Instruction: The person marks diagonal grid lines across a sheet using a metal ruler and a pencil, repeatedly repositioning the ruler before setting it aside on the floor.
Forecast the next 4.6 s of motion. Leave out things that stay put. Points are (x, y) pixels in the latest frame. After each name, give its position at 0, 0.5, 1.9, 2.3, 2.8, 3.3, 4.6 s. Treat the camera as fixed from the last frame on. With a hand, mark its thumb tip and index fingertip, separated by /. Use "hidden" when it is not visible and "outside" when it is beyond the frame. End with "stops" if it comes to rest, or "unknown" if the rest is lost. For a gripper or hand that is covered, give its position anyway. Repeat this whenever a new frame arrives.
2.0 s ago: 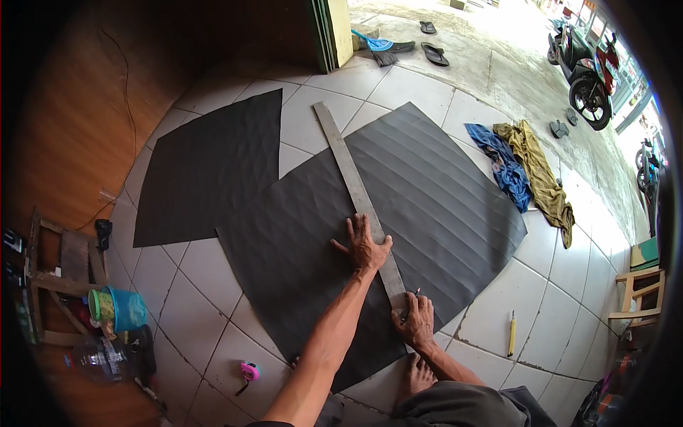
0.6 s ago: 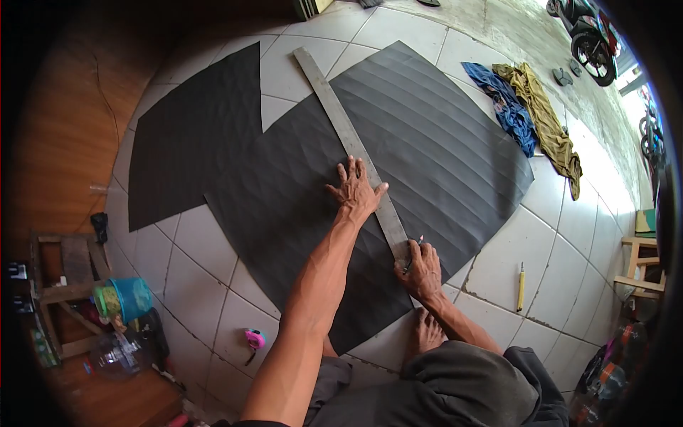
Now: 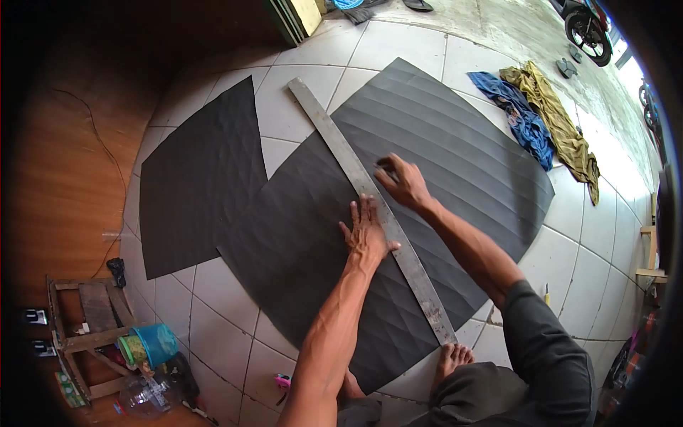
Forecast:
long metal ruler: (376, 203) (373, 198) (372, 197) (384, 217) (388, 200) (389, 218) (393, 225)
small dark marking pen: (386, 167) (339, 126) (417, 244) (461, 316) (446, 296) (449, 304) (443, 310)
left hand: (397, 247)/(370, 198) (398, 246)/(369, 196) (397, 245)/(367, 195) (400, 243)/(375, 212) (405, 289)/(399, 261) (370, 309)/(367, 283) (424, 259)/(393, 239)
right hand: (379, 170)/(379, 163) (336, 131)/(341, 129) (412, 251)/(419, 248) (453, 327)/(457, 318) (432, 314)/(445, 298) (433, 319)/(447, 304) (433, 327)/(442, 310)

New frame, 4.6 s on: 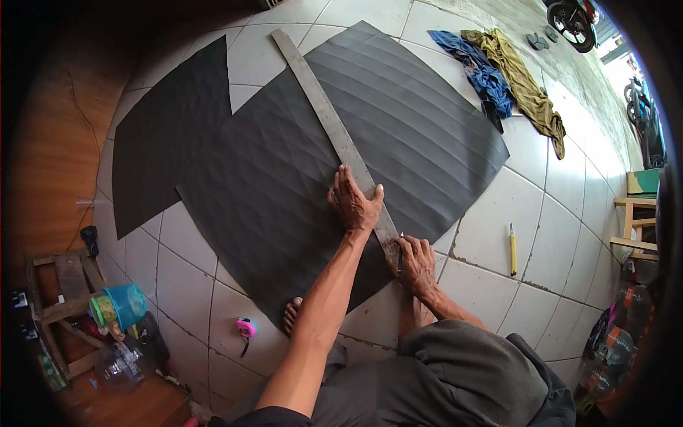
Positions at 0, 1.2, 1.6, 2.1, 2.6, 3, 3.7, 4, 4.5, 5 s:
long metal ruler: (346, 152) (339, 139) (338, 138) (340, 135) (332, 125) (335, 133) (330, 127) (331, 129) (337, 136) (336, 137)
small dark marking pen: (401, 239) (400, 241) (401, 240) (344, 102) (310, 61) (409, 247) (302, 51) (344, 112) (384, 188) (302, 48)
left hand: (379, 186)/(346, 164) (359, 156)/(330, 133) (359, 154)/(332, 134) (351, 182)/(334, 135) (350, 182)/(331, 128) stops
right hand: (392, 259)/(399, 238) (391, 259)/(397, 239) (392, 258)/(398, 237) (340, 100)/(346, 100) (304, 59)/(309, 62) (404, 251)/(415, 251) (300, 57)/(309, 60) (335, 114)/(345, 114) (376, 191)/(390, 193) (296, 50)/(305, 54)

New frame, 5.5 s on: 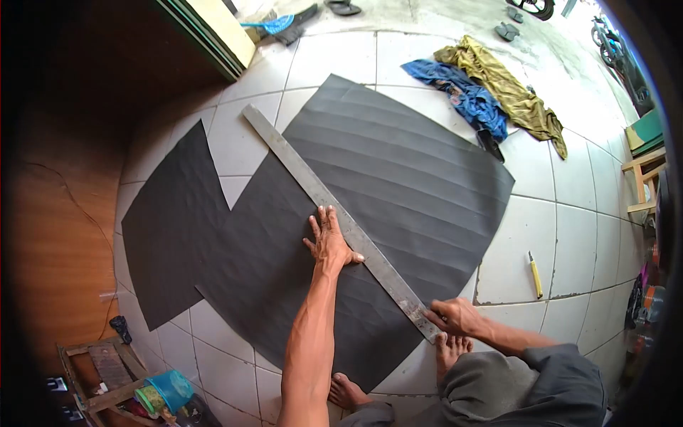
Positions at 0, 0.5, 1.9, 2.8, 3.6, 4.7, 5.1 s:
long metal ruler: (338, 219) (373, 207) (362, 216) (364, 227) (368, 232) (360, 220) (357, 216)
small dark marking pen: (431, 312) (429, 293) (425, 284) (427, 295) stops
left hand: (362, 259)/(330, 207) (381, 234)/(359, 216) (389, 274)/(379, 254) unknown
right hand: (427, 316)/(438, 314) (414, 310)/(431, 290) (423, 290)/(421, 282) (432, 302)/(417, 281) (434, 302)/(417, 279) (424, 314)/(421, 295) (424, 315)/(420, 295)

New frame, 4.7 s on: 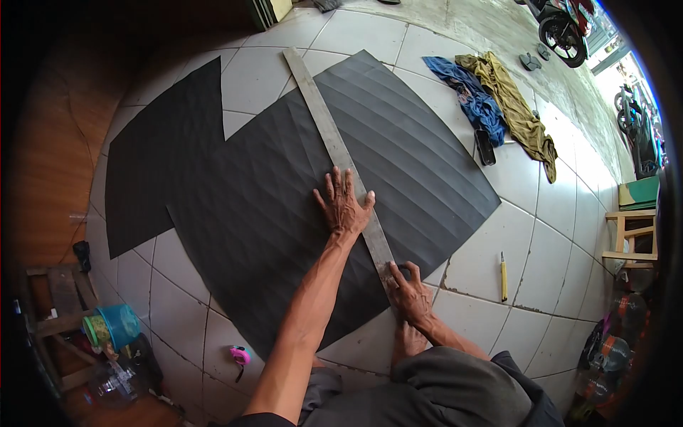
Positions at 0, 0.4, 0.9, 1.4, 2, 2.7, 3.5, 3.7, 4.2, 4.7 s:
long metal ruler: (350, 176) (348, 172) (344, 162) (340, 153) (343, 163) (342, 157) (339, 156) (341, 160) (353, 181) (389, 176)
small dark marking pen: (400, 271) (401, 268) (361, 131) (323, 95) (386, 218) (377, 195) (323, 87) (361, 165) (407, 280) (417, 262)
left hand: (371, 193)/(345, 169) (362, 176)/(336, 153) (367, 191)/(335, 152) (358, 205)/(337, 153) (360, 206)/(336, 154) (360, 206)/(338, 153) (360, 206)/(337, 152) (359, 206)/(337, 153) (372, 212)/(349, 186) (335, 256)/(330, 232)
right hand: (391, 284)/(392, 263) (391, 284)/(392, 262) (355, 126)/(355, 130) (320, 99)/(325, 98) (380, 221)/(390, 222) (371, 201)/(380, 201) (317, 88)/(323, 93) (353, 168)/(362, 168) (397, 287)/(406, 275) (404, 265)/(418, 259)

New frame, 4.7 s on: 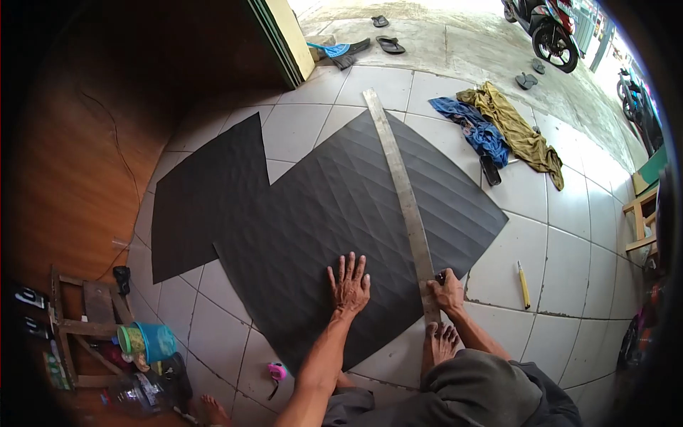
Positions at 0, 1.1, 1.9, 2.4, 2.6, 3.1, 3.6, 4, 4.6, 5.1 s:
long metal ruler: (409, 206) (391, 217) (382, 212) (382, 209) (385, 209) (384, 208) (382, 207) (382, 206) (375, 194) (371, 183)
small dark marking pen: (440, 279) (428, 272) (423, 269) (424, 272) (424, 272) (424, 271) (425, 271) (427, 266) (426, 268) (395, 187)
right hand: (428, 282)/(441, 276) (423, 275)/(421, 264) (419, 272)/(419, 258) (421, 274)/(419, 259) (420, 274)/(420, 260) (418, 274)/(417, 260) (423, 274)/(418, 259) (421, 273)/(420, 260) (419, 273)/(420, 261) (392, 180)/(394, 186)

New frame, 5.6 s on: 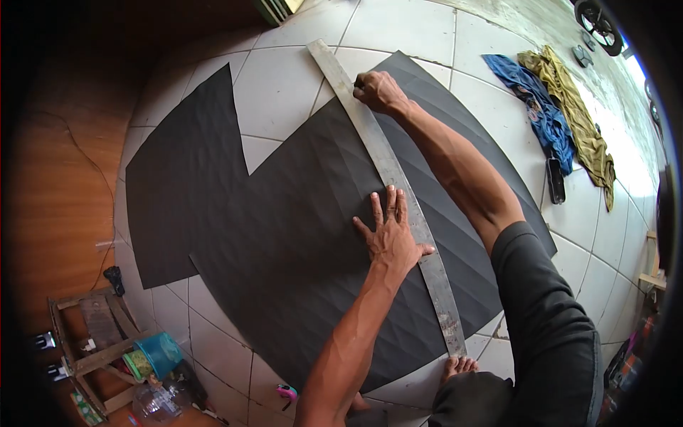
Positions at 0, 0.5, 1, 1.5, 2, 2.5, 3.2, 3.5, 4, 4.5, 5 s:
long metal ruler: (397, 188) (399, 187) (400, 187) (406, 199) (404, 194) (408, 200) (453, 276) stops
small dark marking pen: (360, 84) (470, 342) (366, 93) (462, 314) (380, 114) (468, 329) (480, 341) (487, 352) (489, 358) (497, 368) (493, 357)
yellow utility knife: (552, 319) (552, 319) (552, 319) (552, 319) (552, 319) (552, 319) (552, 319) (548, 311) (510, 349) (565, 308) (534, 336)
right hand: (356, 90)/(362, 91) (465, 345)/(470, 341) (361, 97)/(367, 97) (460, 317)/(466, 317) (374, 120)/(380, 120) (464, 337)/(466, 333) (539, 322)/(557, 309) (542, 315)/(548, 310) (505, 357)/(513, 341) (563, 315)/(563, 305) (529, 342)/(535, 325)

